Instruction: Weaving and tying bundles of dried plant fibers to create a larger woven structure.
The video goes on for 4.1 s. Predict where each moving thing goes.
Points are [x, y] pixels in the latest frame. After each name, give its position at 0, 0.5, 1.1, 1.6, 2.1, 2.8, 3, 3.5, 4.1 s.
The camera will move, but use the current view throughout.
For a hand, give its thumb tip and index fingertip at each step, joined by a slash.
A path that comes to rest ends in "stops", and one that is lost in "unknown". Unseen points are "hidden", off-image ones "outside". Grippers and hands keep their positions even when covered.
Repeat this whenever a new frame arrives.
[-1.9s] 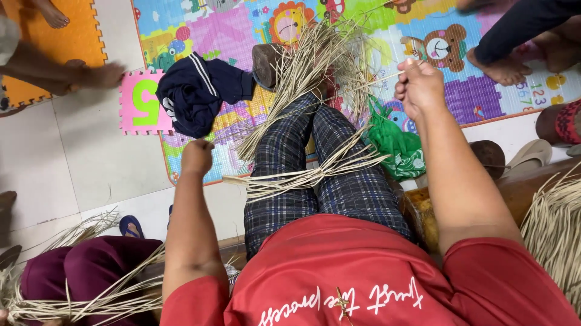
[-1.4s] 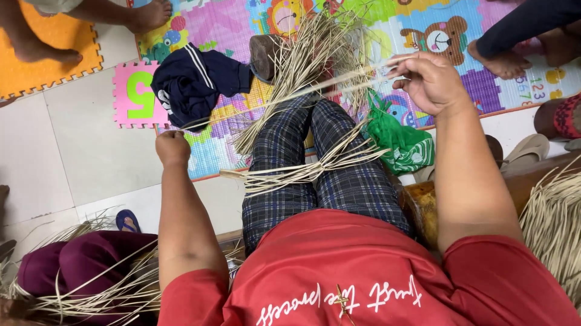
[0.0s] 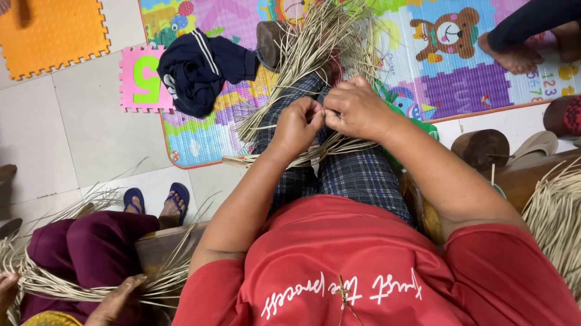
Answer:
tied bundle of dried fibers: [316, 153] [316, 153] [316, 153] [316, 153] [318, 152] [309, 141] [307, 139] [304, 131] [302, 131]
single dried fiber strand: [323, 111] [323, 115] [331, 110] [322, 110] [327, 117] [319, 113] [309, 110] [304, 113] [302, 113]
left hand: [323, 115]/[320, 115] [318, 121]/[315, 123] [308, 124]/[305, 130] [300, 127]/[300, 131] [310, 137]/[306, 137] [302, 129]/[298, 127] [298, 124]/[294, 124] [294, 129]/[294, 130] [292, 128]/[291, 130]
right hand: [324, 111]/[335, 116] [329, 111]/[335, 119] [371, 80]/[370, 75] [335, 154]/[329, 133] [330, 155]/[332, 140] [316, 150]/[317, 144] [315, 148]/[317, 143] [316, 140]/[318, 135] [317, 137]/[321, 133]

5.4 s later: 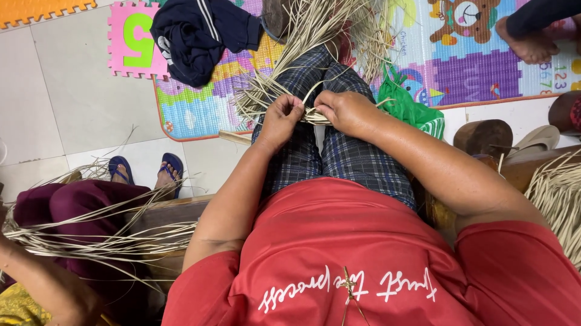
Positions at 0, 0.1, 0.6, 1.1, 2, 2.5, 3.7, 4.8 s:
single dried fiber strand: [311, 90] [311, 90] [302, 84] [292, 77] [311, 81] [297, 69] [309, 71] [304, 68]
left hand: [303, 106]/[303, 106] [303, 105]/[303, 106] [296, 99]/[296, 100] [287, 96]/[287, 95] [298, 95]/[299, 99] [289, 87]/[294, 87] [298, 88]/[303, 90] [293, 84]/[299, 87]
right hand: [318, 108]/[318, 106] [317, 106]/[318, 104] [313, 113]/[315, 110] [312, 116]/[308, 115] [319, 103]/[317, 100] [318, 105]/[311, 101] [312, 108]/[310, 102] [313, 111]/[308, 114]

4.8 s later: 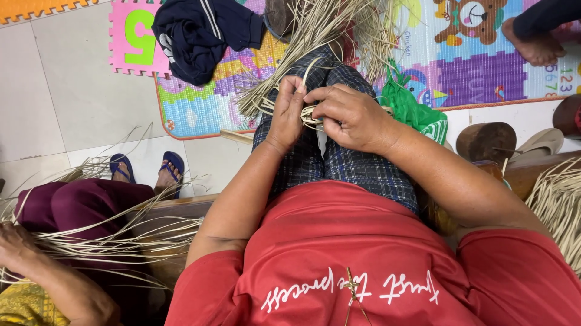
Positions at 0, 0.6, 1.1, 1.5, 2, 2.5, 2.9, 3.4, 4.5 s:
tied bundle of dried fibers: [310, 115] [309, 115] [309, 114] [308, 112] [307, 101] [321, 90] [321, 94] [315, 96] [316, 95]
single dried fiber strand: [309, 70] [314, 70] [314, 71] [313, 70] [282, 52] [311, 80] stops
left hand: [297, 85]/[303, 88] [303, 85]/[307, 88] [303, 85]/[308, 88] [302, 83]/[305, 86] [275, 74]/[281, 74] [318, 95]/[315, 90] [315, 99]/[313, 96] [309, 103]/[309, 101] [313, 99]/[315, 98]
right hand: [318, 114]/[313, 117] [312, 113]/[314, 110] [314, 110]/[312, 108] [311, 126]/[311, 117] [321, 108]/[322, 104] [328, 95]/[330, 92] [327, 101]/[328, 97] [321, 105]/[322, 103] [323, 98]/[320, 96]

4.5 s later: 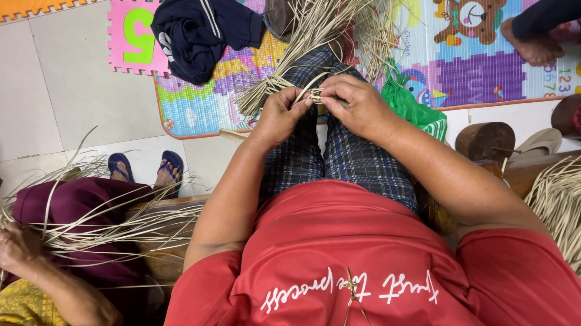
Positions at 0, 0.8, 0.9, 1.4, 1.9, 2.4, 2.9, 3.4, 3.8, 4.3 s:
single dried fiber strand: [311, 82] [306, 75] [304, 74] [302, 72] [304, 72] [303, 72] [303, 73] [304, 75] [308, 75] [314, 74]
left hand: [313, 100]/[315, 98] [310, 94]/[313, 91] [308, 92]/[310, 89] [308, 93]/[309, 90] [308, 94]/[309, 92] [310, 95]/[310, 94] [312, 97]/[312, 95] [311, 99]/[311, 97] [294, 88]/[307, 98] [303, 92]/[308, 90]
right hand: [323, 98]/[320, 96] [319, 107]/[317, 99] [319, 107]/[317, 99] [315, 113]/[310, 106] [314, 111]/[314, 103] [317, 105]/[317, 104] [318, 104]/[317, 103] [320, 105]/[319, 103] [321, 104]/[321, 101] [322, 101]/[322, 99]

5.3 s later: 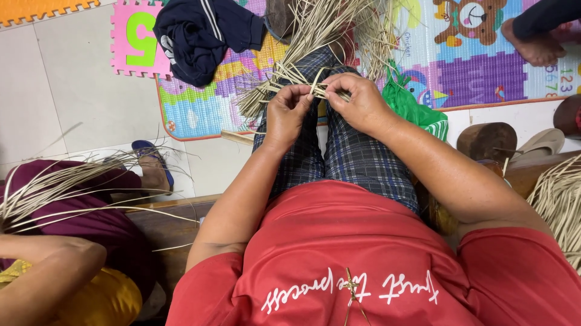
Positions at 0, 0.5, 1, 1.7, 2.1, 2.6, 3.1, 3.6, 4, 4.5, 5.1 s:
tied bundle of dried fibers: [318, 91] [317, 92] [313, 94] [312, 96] [313, 97] [314, 95] [314, 96] [315, 98] [318, 99] [319, 102] [320, 104]
single dried fiber strand: [318, 76] [319, 78] [318, 81] [319, 82] [317, 82] [315, 77] [318, 81] [321, 82] [327, 85] [329, 80] [335, 82]
left hand: [314, 94]/[311, 87] [315, 98]/[311, 90] [310, 102]/[303, 92] [310, 102]/[304, 96] [310, 102]/[306, 99] [312, 102]/[309, 96] [311, 103]/[309, 97] [311, 105]/[310, 100] [313, 104]/[313, 101] [314, 106]/[312, 106] [316, 109]/[314, 110]
right hand: [327, 93]/[327, 93] [325, 96]/[324, 96] [322, 102]/[322, 101] [321, 105]/[320, 104] [320, 105]/[319, 104] [322, 101]/[322, 100] [323, 100]/[322, 100] [323, 102]/[323, 102] [323, 101]/[322, 101] [325, 100]/[327, 101] [327, 104]/[328, 107]

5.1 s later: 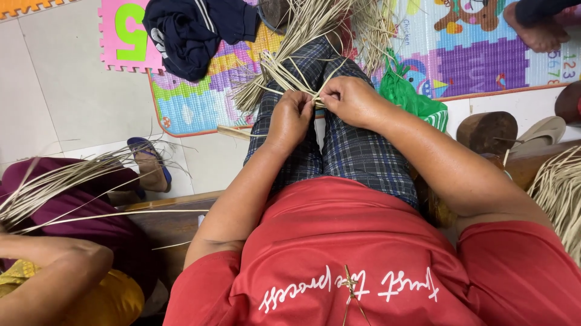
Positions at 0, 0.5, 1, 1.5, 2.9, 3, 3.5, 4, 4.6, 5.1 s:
single dried fiber strand: [331, 75] [320, 90] [333, 79] [321, 97] [325, 95] [324, 89] [319, 89] stops
right hand: [323, 99]/[324, 101] [323, 97]/[321, 95] [322, 101]/[320, 104] [323, 99]/[317, 94] [331, 112]/[334, 110] [329, 99]/[329, 99] [317, 97]/[314, 96] [317, 97]/[315, 98] [314, 100]/[313, 99] [315, 101]/[317, 98]

